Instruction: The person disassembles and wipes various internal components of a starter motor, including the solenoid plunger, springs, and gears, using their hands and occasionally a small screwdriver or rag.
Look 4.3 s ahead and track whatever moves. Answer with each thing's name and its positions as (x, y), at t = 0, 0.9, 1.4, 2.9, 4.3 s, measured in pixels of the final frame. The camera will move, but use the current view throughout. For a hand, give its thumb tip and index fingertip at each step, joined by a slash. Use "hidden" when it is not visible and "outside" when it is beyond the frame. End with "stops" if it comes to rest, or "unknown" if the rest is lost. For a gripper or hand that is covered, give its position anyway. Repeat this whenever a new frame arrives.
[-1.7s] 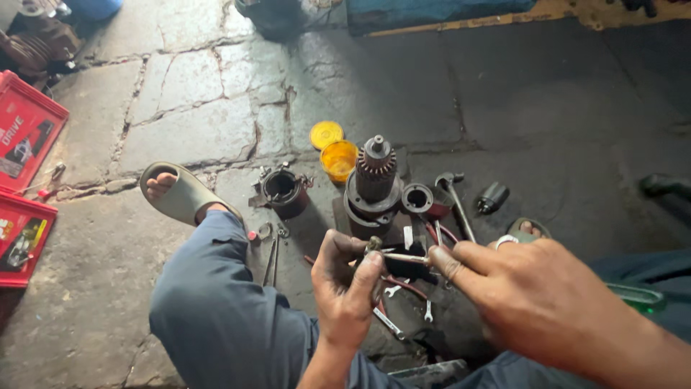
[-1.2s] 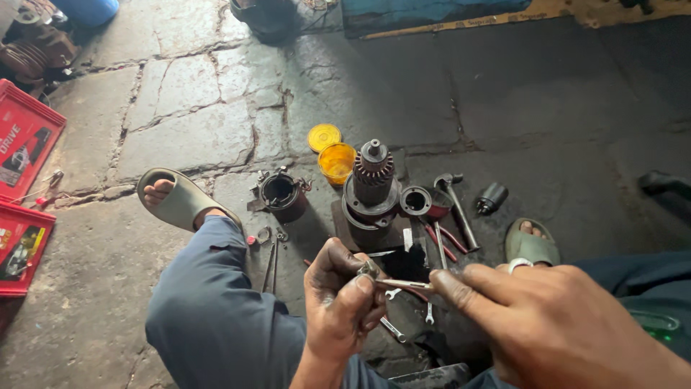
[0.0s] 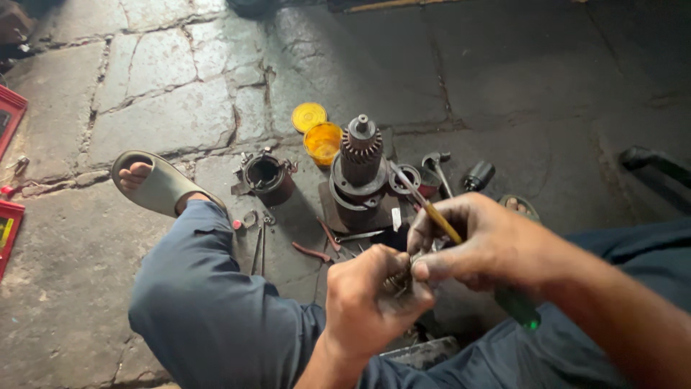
green-handled screwdriver: (458, 240) (471, 206) (420, 249) (404, 260) (441, 245)
solenoid plunger with yellowish tip: (391, 285) (379, 294) (313, 261) hidden hidden
metal coil spring: (395, 282) (385, 283) (311, 235) hidden hidden
left hand: (426, 277)/(399, 267) (377, 267)/(375, 259) (298, 229)/(323, 218) (382, 242)/(375, 262) (376, 251)/(370, 256)
right hand: (423, 270)/(419, 259) (434, 228)/(435, 230) (398, 254)/(401, 254) (387, 247)/(389, 252) (413, 244)/(421, 228)

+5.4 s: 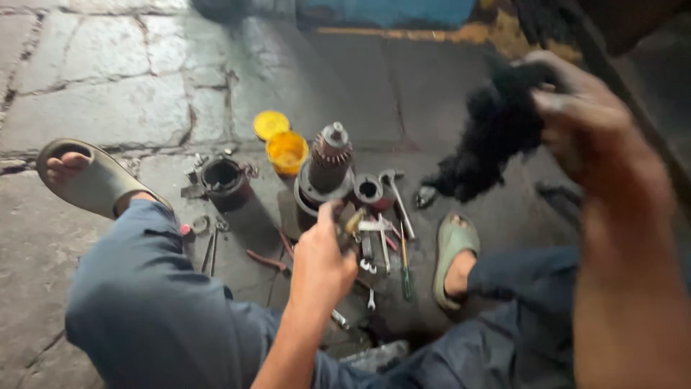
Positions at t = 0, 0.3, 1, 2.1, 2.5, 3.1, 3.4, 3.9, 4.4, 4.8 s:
black rag: (491, 130) (415, 199) (386, 218) (403, 285) (382, 250) (517, 131) (369, 242) (520, 126) (448, 166) (439, 177)
solenoid plunger with yellowish tip: (345, 232) (333, 223) (361, 243) hidden hidden (358, 253) (365, 254) (376, 255) (386, 261) (369, 247)
left hand: (346, 247)/(334, 204) (340, 231)/(318, 192) (385, 246)/(352, 187) (406, 314)/(408, 293) (384, 277)/(377, 270) (372, 265)/(359, 264) (371, 260)/(355, 260) (400, 283)/(387, 286) (414, 293)/(395, 286) (396, 242)/(383, 253)
right hand: (507, 136)/(486, 129) (420, 185)/(401, 163) (392, 220)/(369, 202) (372, 263)/(400, 258) (355, 233)/(375, 237) (515, 83)/(508, 113) (352, 223)/(365, 226) (511, 78)/(502, 92) (449, 129)/(441, 137) (454, 147)/(440, 137)

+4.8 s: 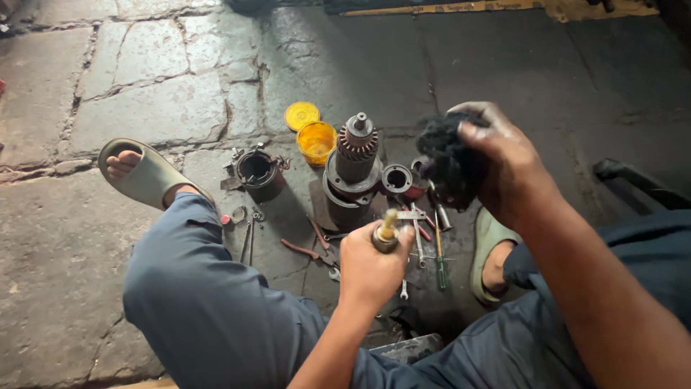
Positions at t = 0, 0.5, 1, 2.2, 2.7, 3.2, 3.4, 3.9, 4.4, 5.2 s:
black rag: (451, 160) (440, 232) (434, 263) (435, 243) (442, 259) (442, 264) (437, 252) (431, 243) (418, 238) (434, 252)
solenoid plunger with yellowish tip: (385, 236) (389, 257) (405, 275) (411, 264) (413, 278) (413, 278) (405, 271) (387, 252) (375, 221) (399, 238)
small round retaining washer: hidden hidden hidden hidden hidden hidden hidden hidden (380, 219) (404, 237)
left hand: (413, 230)/(400, 242) (405, 252)/(386, 248) (431, 294)/(420, 282) (433, 300)/(429, 268) (432, 316)/(430, 294) (436, 324)/(440, 278) (430, 314)/(433, 266) (417, 290)/(407, 262) (380, 221)/(365, 225) (400, 247)/(379, 241)
right hand: (470, 127)/(456, 117) (431, 228)/(418, 208) (423, 263)/(403, 262) (428, 254)/(401, 239) (425, 268)/(409, 247) (428, 277)/(416, 264) (422, 269)/(401, 204) (401, 266)/(401, 175) (386, 240)/(417, 206) (411, 256)/(397, 230)

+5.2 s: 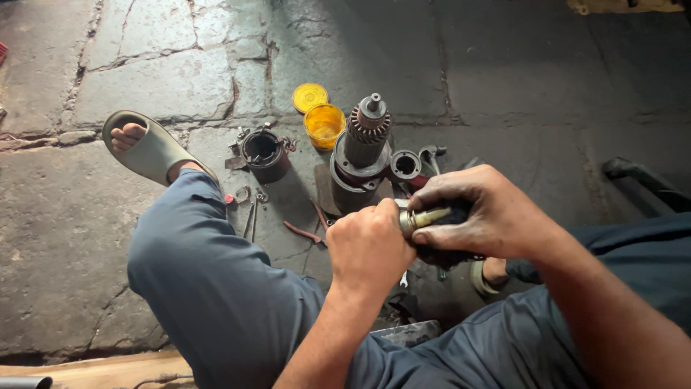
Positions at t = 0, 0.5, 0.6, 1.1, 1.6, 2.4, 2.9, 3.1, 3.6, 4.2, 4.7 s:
black rag: (448, 236) (511, 203) (530, 199) (512, 216) (473, 230) (455, 252) (438, 233) (435, 246) (428, 247) (418, 231) (400, 238)
solenoid plunger with yellowish tip: (410, 220) (383, 223) (387, 226) (400, 246) (376, 233) (387, 242) (400, 254) (397, 257) (384, 237) hidden hidden
small round retaining washer: (417, 219) (474, 177) (498, 170) (470, 196) (437, 215) (413, 215) (398, 210) (393, 208) (380, 203) hidden hidden
left hand: (410, 230)/(390, 222) (400, 224)/(386, 226) (417, 227)/(409, 232) (447, 246)/(422, 238) (430, 230)/(428, 209) (427, 234)/(422, 192) (404, 260)/(412, 243) (406, 268)/(418, 253) (393, 229)/(372, 184) (384, 223)/(371, 193) (377, 225)/(368, 229)
right hand: (424, 238)/(411, 211) (482, 201)/(475, 169) (497, 194)/(491, 159) (478, 218)/(466, 180) (447, 236)/(437, 207) (434, 219)/(421, 217) (429, 245)/(416, 216) (429, 277)/(395, 244) (386, 255)/(390, 233) (397, 234)/(393, 208) (396, 244)/(379, 221)

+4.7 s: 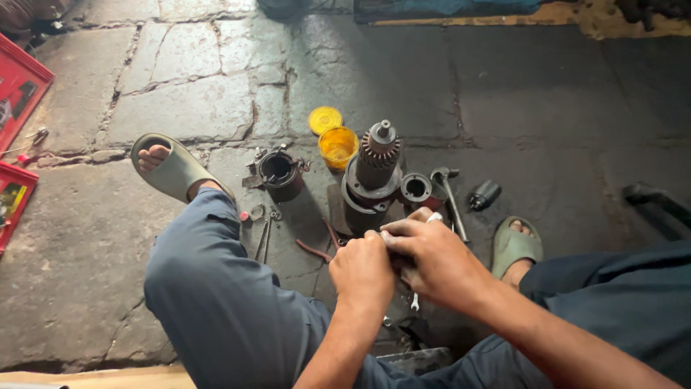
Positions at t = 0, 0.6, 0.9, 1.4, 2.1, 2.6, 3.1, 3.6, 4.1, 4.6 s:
black rag: (402, 259) (442, 259) (437, 254) (440, 241) (446, 263) (450, 242) (452, 256) (446, 233) (453, 270) (449, 259)
solenoid plunger with yellowish tip: hidden (384, 236) (391, 246) (376, 238) (373, 233) (378, 247) (374, 256) (360, 254) (370, 259) (359, 246)
small round retaining washer: hidden hidden (396, 221) (399, 220) (395, 215) (400, 223) (405, 232) (411, 243) (420, 246) (416, 231)
left hand: (382, 246)/(374, 250) (394, 237)/(385, 223) (411, 252)/(399, 218) (406, 235)/(410, 225) (411, 227)/(409, 209) (424, 252)/(421, 245) (417, 267)/(423, 246) (414, 255)/(419, 227) (426, 269)/(420, 225) (406, 244)/(406, 238)
right hand: (399, 265)/(381, 242) (420, 260)/(417, 237) (411, 262)/(409, 238) (426, 239)/(420, 217) (431, 267)/(428, 263) (427, 244)/(417, 221) (427, 276)/(434, 244) (428, 251)/(448, 252) (438, 247)/(437, 216) (429, 235)/(438, 211)

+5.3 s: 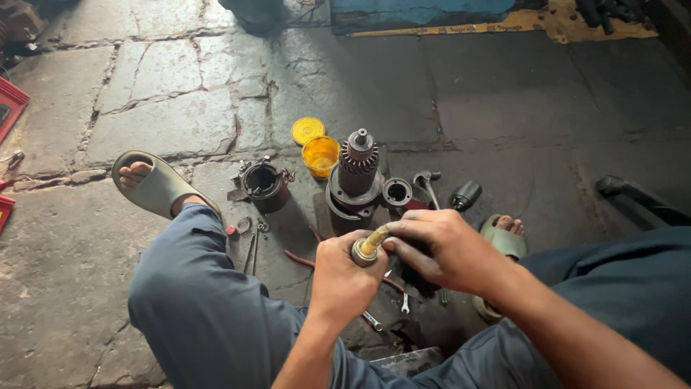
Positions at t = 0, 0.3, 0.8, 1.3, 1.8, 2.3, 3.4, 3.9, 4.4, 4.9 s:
black rag: (416, 265) (410, 245) (398, 230) (401, 234) (423, 249) (417, 232) (419, 232) (416, 246) (456, 251) (426, 247)
solenoid plunger with yellowish tip: (365, 251) (357, 246) (350, 241) (361, 237) (348, 232) (345, 248) (340, 251) (344, 260) (338, 256) (347, 255)
small round retaining washer: (391, 233) (389, 234) (382, 233) (387, 227) (385, 217) (386, 231) hidden (387, 237) (382, 237) (390, 236)
left hand: (383, 248)/(386, 248) (385, 237)/(385, 242) (380, 235)/(382, 237) (385, 230)/(388, 233) (380, 223)/(384, 222) (379, 236)/(399, 224) (388, 251)/(391, 229) (393, 251)/(395, 231) (380, 246)/(394, 232) (390, 247)/(399, 236)
right hand: (392, 243)/(386, 227) (397, 202)/(394, 202) (384, 203)/(385, 197) (387, 191)/(387, 193) (395, 211)/(390, 212) (401, 239)/(394, 231) (404, 254)/(381, 227) (403, 260)/(397, 232) (448, 213)/(431, 196) (407, 253)/(396, 228)

